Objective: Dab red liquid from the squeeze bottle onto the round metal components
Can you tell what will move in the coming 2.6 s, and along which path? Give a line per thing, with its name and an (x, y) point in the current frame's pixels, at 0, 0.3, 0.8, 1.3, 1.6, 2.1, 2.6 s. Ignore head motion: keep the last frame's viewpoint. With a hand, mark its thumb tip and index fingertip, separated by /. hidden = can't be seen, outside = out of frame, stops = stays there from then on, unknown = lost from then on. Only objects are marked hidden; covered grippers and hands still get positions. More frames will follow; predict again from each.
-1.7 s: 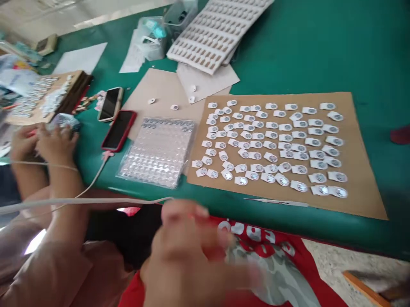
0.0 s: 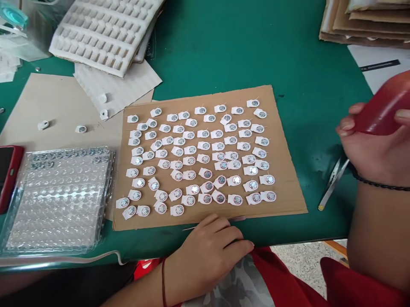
red squeeze bottle: (386, 106) outside outside outside outside (323, 111) (314, 134)
metal tweezers: (215, 223) (215, 223) (218, 223) (208, 223) (214, 274) (281, 243) (273, 217)
left hand: (242, 249)/(253, 245) (238, 238)/(258, 237) (221, 226)/(219, 229) (214, 228)/(220, 230) (230, 252)/(239, 254) (287, 216)/(289, 217) (275, 196)/(276, 204)
right hand: (386, 119)/(378, 93) outside outside unknown

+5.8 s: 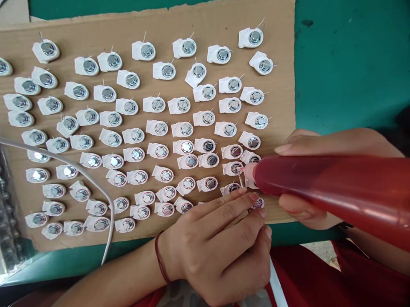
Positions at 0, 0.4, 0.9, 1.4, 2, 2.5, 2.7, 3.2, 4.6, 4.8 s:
red squeeze bottle: hidden hidden hidden hidden hidden (362, 167) (364, 168) hidden hidden (374, 152)
metal tweezers: (269, 260) (270, 261) (269, 260) (241, 280) (174, 203) (175, 207) (173, 211) (170, 206) (170, 214) (170, 214)
left hand: (264, 225)/(261, 240) (266, 227)/(262, 240) (263, 234)/(264, 242) (244, 227)/(260, 228) (218, 185)/(231, 191) (218, 185)/(233, 189) (219, 186)/(232, 193) (219, 184)/(231, 193) (216, 186)/(233, 196) (215, 187)/(230, 196)

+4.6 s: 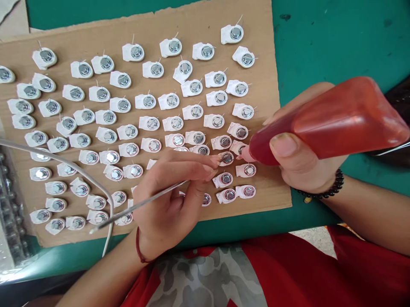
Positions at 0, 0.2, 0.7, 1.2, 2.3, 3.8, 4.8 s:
red squeeze bottle: (330, 123) (330, 123) (330, 121) (329, 118) (327, 117) hidden (384, 38)
metal tweezers: (158, 195) (158, 195) (157, 198) (157, 202) (158, 203) (254, 301) (250, 200)
left hand: (203, 172)/(215, 176) (203, 174)/(212, 177) (204, 172)/(218, 181) (204, 172)/(217, 180) (206, 171)/(220, 181) (262, 259)/(270, 258) (269, 214)/(272, 214)
right hand: (266, 139)/(274, 142) (262, 137)/(270, 143) (265, 135)/(276, 146) (265, 132)/(274, 136) (266, 130)/(274, 134) unknown

